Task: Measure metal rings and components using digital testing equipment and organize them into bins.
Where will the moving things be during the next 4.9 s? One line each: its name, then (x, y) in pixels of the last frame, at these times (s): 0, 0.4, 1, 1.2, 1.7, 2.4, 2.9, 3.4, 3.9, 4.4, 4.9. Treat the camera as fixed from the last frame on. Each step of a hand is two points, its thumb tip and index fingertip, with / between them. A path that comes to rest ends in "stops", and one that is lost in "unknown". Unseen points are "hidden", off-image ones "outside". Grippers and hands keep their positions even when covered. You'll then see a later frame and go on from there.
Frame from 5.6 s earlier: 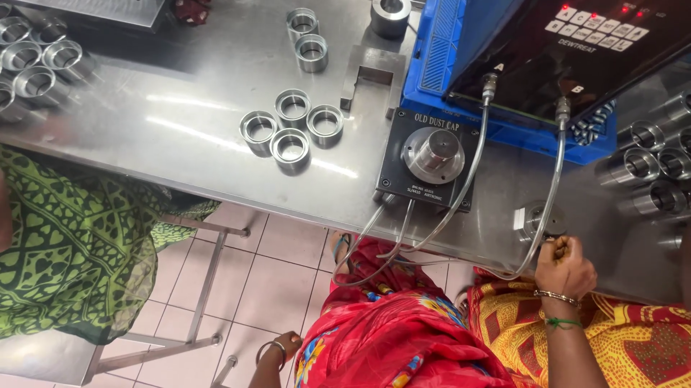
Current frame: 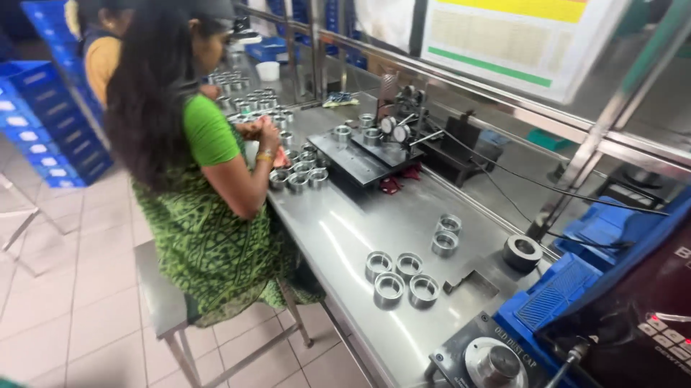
blue striped cloth: hidden hidden outside outside outside outside outside (385, 341) (405, 301) (445, 332) (521, 336)

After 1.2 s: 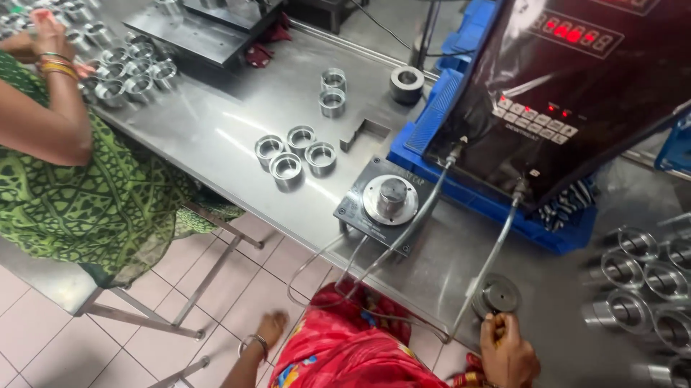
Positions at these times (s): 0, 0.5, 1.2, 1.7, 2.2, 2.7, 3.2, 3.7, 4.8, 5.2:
blue striped cloth: (567, 205) (567, 205) (642, 187) (487, 194) (268, 128) (307, 79) (391, 129) (469, 88) (432, 76) (473, 95)
left hand: (286, 315)/(287, 315) (358, 303)/(359, 286) (285, 293)/(279, 283) (361, 226)/(397, 200) (360, 253)/(365, 243) (374, 202)/(387, 192) (403, 231)/(404, 213) (453, 189)/(455, 176) (403, 100)/(406, 97) (464, 117)/(463, 111)
right hand: (488, 317)/(499, 321) (492, 330)/(502, 337) (597, 218)/(613, 216) (575, 223)/(555, 214) (472, 211)/(465, 204) (408, 270)/(424, 250) (563, 310)/(568, 301) (590, 293)/(594, 285) (604, 321)/(647, 323) (583, 316)/(632, 315)

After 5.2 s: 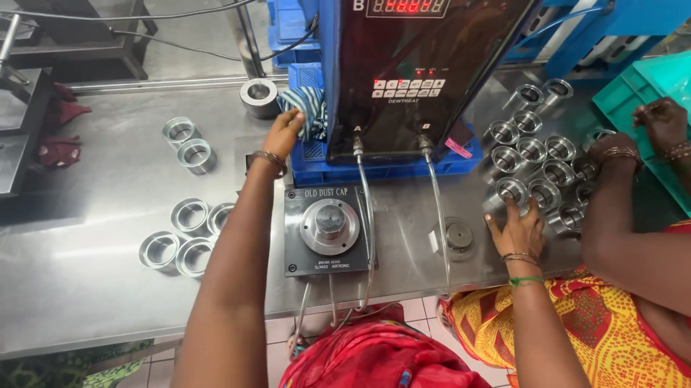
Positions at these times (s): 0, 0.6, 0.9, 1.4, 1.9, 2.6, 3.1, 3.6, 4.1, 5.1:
blue striped cloth: (306, 111) (271, 137) stops
shiny steel ring: (506, 196) (501, 221) (347, 227) (333, 232) (333, 232) (330, 248) (298, 224) (258, 226) (253, 203) (166, 230)
shiny steel ring: hidden hidden hidden hidden (556, 234) (513, 239) (390, 229) (310, 238) (331, 236) (331, 236)
shiny steel ring: hidden hidden hidden hidden hidden (534, 197) (534, 197) (534, 197) (531, 197) (492, 225)
shiny steel ring: (221, 219) (221, 219) (221, 219) (221, 219) (189, 234) (143, 205) stops
left hand: (302, 118)/(297, 111) (298, 238)/(285, 226) (297, 239)/(287, 226) (281, 232)/(269, 220) (233, 234)/(213, 228) (354, 269)/(331, 218) (331, 242)/(303, 235) (282, 233)/(262, 237) (272, 218)/(265, 209) (210, 231)/(197, 228)
right hand: (485, 220)/(509, 198) (474, 224)/(502, 202) (331, 252)/(343, 200) (344, 241)/(359, 194) (515, 236)/(542, 231) (487, 237)/(524, 220) (375, 237)/(395, 194) (314, 247)/(323, 202) (496, 225)/(519, 211) (476, 223)/(498, 206)

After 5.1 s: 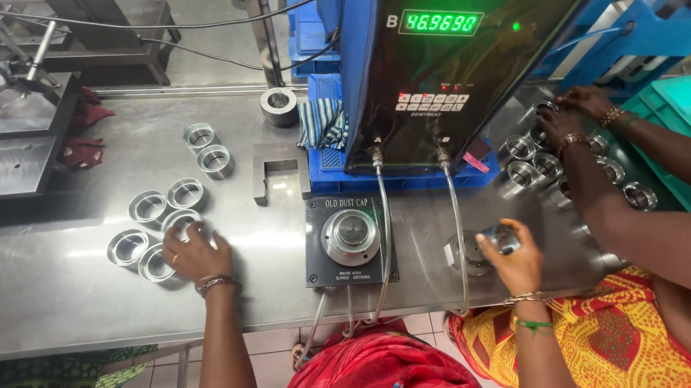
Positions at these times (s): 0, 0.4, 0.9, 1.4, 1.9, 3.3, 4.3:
shiny steel ring: (181, 226) (157, 234) stops
shiny steel ring: (352, 230) (340, 226) (342, 233) (342, 237) (267, 208) (241, 217) (273, 178)
shiny steel ring: (499, 239) (462, 236) (470, 240) (463, 238) (460, 249) (335, 226) (341, 233)
left hand: (221, 231)/(209, 227) (366, 235)/(339, 207) (359, 255)/(350, 217) (364, 256)/(347, 211) (311, 220)/(281, 199) (274, 234)/(263, 222) (297, 203)/(277, 190)
right hand: (483, 237)/(506, 221) (449, 245)/(462, 217) (466, 259)/(457, 227) (446, 255)/(463, 216) (466, 224)/(486, 204) (320, 255)/(318, 207) (463, 252)/(466, 246)

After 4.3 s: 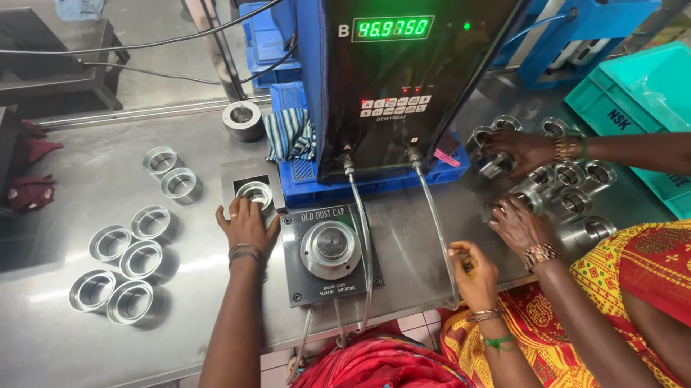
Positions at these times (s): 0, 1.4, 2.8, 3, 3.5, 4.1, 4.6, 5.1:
shiny steel ring: (255, 197) outside stops
shiny steel ring: (329, 244) (312, 267) (245, 248) (249, 231) (242, 204) (160, 299) (61, 332) (61, 332)
shiny steel ring: hidden (440, 250) (311, 260) (311, 260) (311, 260) (311, 260) (300, 278) (303, 276)
shiny steel ring: hidden hidden (451, 233) (458, 225) (455, 226) (441, 249) (438, 252) (441, 257)
left hand: (282, 217)/(259, 206) (338, 280)/(310, 236) (274, 259)/(250, 239) (272, 244)/(242, 218) (268, 217)/(245, 206) (199, 290)/(164, 299) (339, 274)/(300, 233) (336, 288)/(312, 236)
right hand: (451, 252)/(453, 246) (422, 256)/(444, 228) (423, 238)/(431, 224) (453, 249)/(458, 235) (434, 245)/(453, 227) (421, 258)/(448, 236) (421, 263)/(447, 239) (423, 267)/(446, 245)

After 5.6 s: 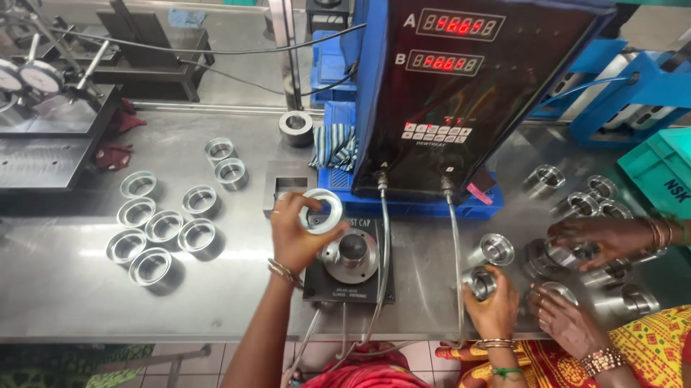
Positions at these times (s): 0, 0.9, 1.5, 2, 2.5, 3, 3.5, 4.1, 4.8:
shiny steel ring: (321, 211) (293, 216) (299, 197) (246, 233) (190, 243) (193, 249) stops
shiny steel ring: (479, 283) (352, 254) (354, 252) (354, 252) (354, 252) (351, 259) (348, 260) (283, 257) (298, 225)
shiny steel ring: (553, 299) (553, 299) (489, 306) (479, 305) (455, 303) (447, 303) (495, 294) (366, 264) (354, 264)
left hand: (346, 231)/(319, 213) (304, 236)/(290, 222) (308, 219)/(295, 203) (274, 242)/(249, 240) (234, 241)/(208, 235) (364, 288)/(354, 235) (365, 287)/(353, 239) (306, 263)/(280, 246) (308, 246)/(288, 225)
right hand: (459, 288)/(490, 268) (343, 279)/(356, 233) (474, 303)/(491, 286) (453, 307)/(477, 287) (436, 309)/(463, 284) (428, 310)/(454, 282) (466, 298)/(488, 271) (348, 277)/(361, 242) (494, 303)/(501, 295)

